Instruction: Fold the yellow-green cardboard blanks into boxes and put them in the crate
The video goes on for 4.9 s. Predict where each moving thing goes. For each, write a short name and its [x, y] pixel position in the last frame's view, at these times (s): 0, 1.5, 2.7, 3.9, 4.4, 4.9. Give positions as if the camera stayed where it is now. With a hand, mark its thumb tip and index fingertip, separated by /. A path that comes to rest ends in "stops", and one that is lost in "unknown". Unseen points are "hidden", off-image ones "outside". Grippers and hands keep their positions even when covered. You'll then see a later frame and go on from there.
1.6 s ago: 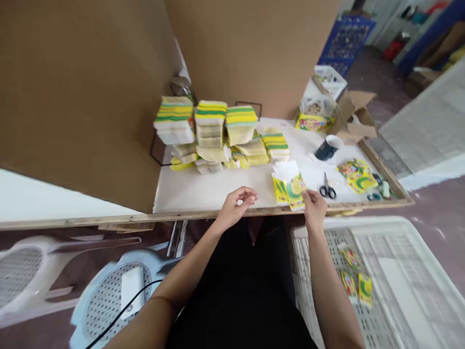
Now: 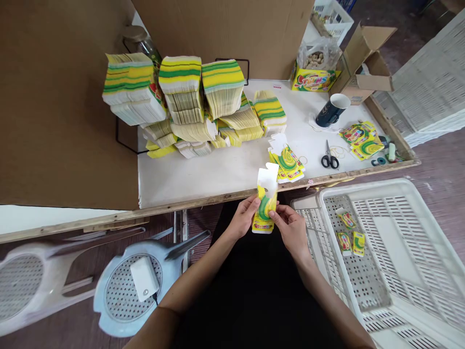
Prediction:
yellow-green cardboard box: [265, 206] [277, 207] hidden [342, 192] stops
yellow-green cardboard box: [287, 160] [287, 160] [288, 159] [271, 188] [278, 208] [276, 212]
left hand: [262, 198]/[270, 198] [275, 206]/[270, 188] [287, 208]/[287, 196] [270, 190]/[258, 176] [274, 207]/[270, 196] [273, 204]/[271, 188]
right hand: [269, 211]/[270, 210] [288, 198]/[281, 187] [305, 167]/[308, 165] [281, 197]/[277, 198] [284, 200]/[278, 194] [285, 194]/[278, 188]

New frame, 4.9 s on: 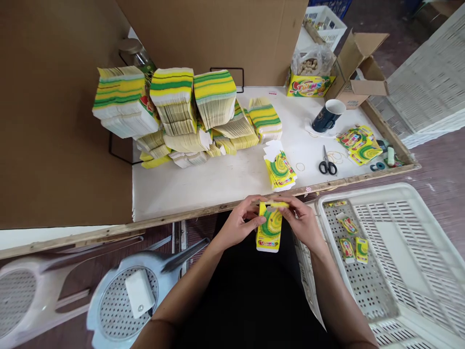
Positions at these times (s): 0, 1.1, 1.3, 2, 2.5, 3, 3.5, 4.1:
yellow-green cardboard box: [270, 227] [292, 217] [301, 216] [331, 212] stops
yellow-green cardboard box: [279, 166] [279, 166] [279, 166] [265, 193] [266, 202] [264, 201] [273, 207] [272, 223]
left hand: [268, 218]/[266, 200] [278, 219]/[275, 192] [272, 210]/[267, 188] [257, 195]/[267, 184] [262, 207]/[273, 194] [260, 199]/[266, 194] [265, 207]/[263, 186] [268, 215]/[268, 196]
right hand: [280, 207]/[273, 200] [303, 209]/[303, 203] [337, 197]/[349, 187] [282, 202]/[283, 195] [271, 209]/[273, 205] [272, 211]/[270, 213] [281, 211]/[282, 193] [283, 208]/[279, 196]

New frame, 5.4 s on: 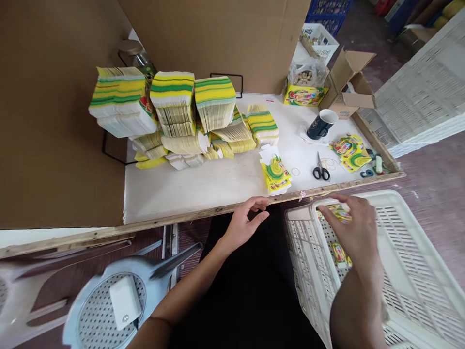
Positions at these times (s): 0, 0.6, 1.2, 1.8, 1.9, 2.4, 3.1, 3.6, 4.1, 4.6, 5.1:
yellow-green cardboard box: [275, 171] [275, 177] [259, 202] [265, 207] [265, 216] [269, 228] [266, 221] [268, 220] [280, 222] hidden hidden
left hand: [270, 213]/[270, 202] [253, 212]/[256, 201] [256, 200]/[261, 191] [260, 209]/[254, 189] [262, 214]/[262, 200] [265, 219]/[265, 205] [265, 217]/[265, 199] [267, 217]/[267, 199] [275, 221]/[273, 198] [263, 213]/[263, 201] [255, 202]/[255, 195]
right hand: [321, 203]/[328, 195] [288, 189]/[292, 181] [264, 212]/[264, 211] [274, 208]/[277, 192] [274, 212]/[274, 201] [280, 211]/[276, 200] [271, 218]/[273, 201] [271, 215]/[274, 203] [293, 212]/[292, 208] [286, 175]/[289, 176] [294, 177]/[296, 177]

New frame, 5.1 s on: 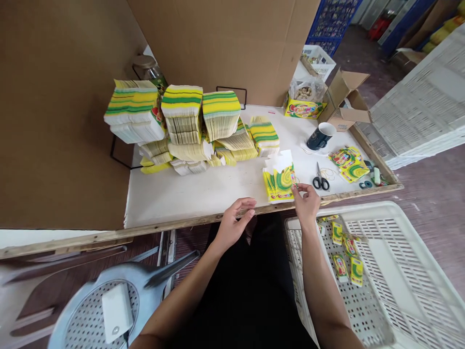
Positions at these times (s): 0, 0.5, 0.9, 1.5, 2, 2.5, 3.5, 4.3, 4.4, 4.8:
yellow-green cardboard box: [284, 178] [259, 208] [263, 207] [257, 216] [261, 214] [259, 210] [266, 234] [266, 230] [265, 229] [274, 231]
left hand: [255, 210]/[256, 202] [253, 212]/[265, 203] [260, 213]/[265, 204] [251, 215]/[262, 207] [257, 209]/[261, 204] [259, 215]/[249, 197] [262, 232]/[261, 207] [263, 228]/[267, 207] [263, 226]/[265, 206] [272, 230]/[268, 205]
right hand: [293, 186]/[296, 186] [268, 215]/[270, 212] [262, 220]/[260, 218] [258, 224]/[259, 218] [263, 219]/[261, 225] [261, 219]/[263, 221] [275, 216]/[270, 209] [271, 223]/[272, 212] [271, 222]/[271, 211] [282, 216]/[281, 210]

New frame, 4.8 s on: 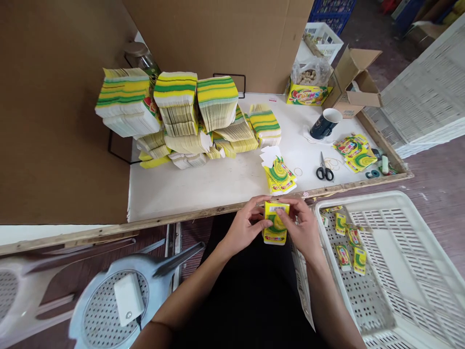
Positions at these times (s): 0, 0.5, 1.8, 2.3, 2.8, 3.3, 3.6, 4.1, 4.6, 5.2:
yellow-green cardboard box: [278, 173] [279, 172] [259, 200] [265, 213] [268, 231] [268, 228] [264, 222] [266, 220] [324, 210] hidden
left hand: [275, 222]/[270, 197] [267, 214]/[266, 200] [259, 202]/[256, 196] [261, 213]/[259, 193] [266, 222]/[264, 198] [266, 220]/[269, 204] [264, 217]/[269, 200] [266, 215]/[269, 195] [270, 214]/[264, 186] [252, 203]/[251, 193]
right hand: [285, 208]/[284, 201] [291, 174]/[297, 169] [266, 212]/[270, 211] [274, 212]/[274, 195] [281, 210]/[277, 210] [283, 217]/[273, 208] [274, 216]/[272, 203] [271, 212]/[274, 199] [329, 203]/[333, 194] [295, 179]/[297, 181]

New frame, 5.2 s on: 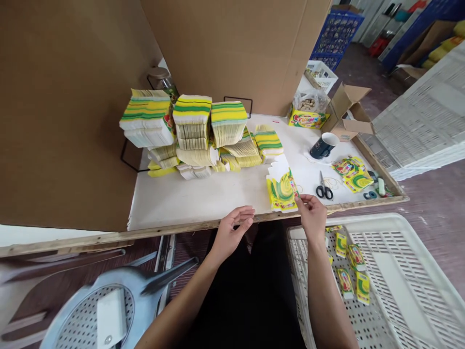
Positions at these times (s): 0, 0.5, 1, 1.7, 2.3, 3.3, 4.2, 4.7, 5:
yellow-green cardboard box: [285, 186] [260, 215] [263, 211] [271, 226] [274, 242] [271, 233] hidden hidden hidden
yellow-green cardboard box: hidden [281, 189] [281, 189] [281, 189] [281, 189] [281, 189] [278, 189] [281, 188] [260, 213]
left hand: [254, 218]/[253, 208] [256, 222]/[268, 213] [261, 214]/[261, 206] [265, 231]/[260, 204] [272, 242]/[268, 214] [269, 232]/[269, 211] [260, 225]/[258, 212] [259, 217]/[259, 207] [256, 215]/[269, 206]
right hand: [295, 197]/[297, 198] [271, 223]/[272, 219] [269, 224]/[272, 228] [278, 224]/[280, 211] [283, 224]/[279, 215] [275, 225]/[277, 212] [291, 194]/[293, 195] [291, 201]/[293, 201] [273, 223]/[274, 218]

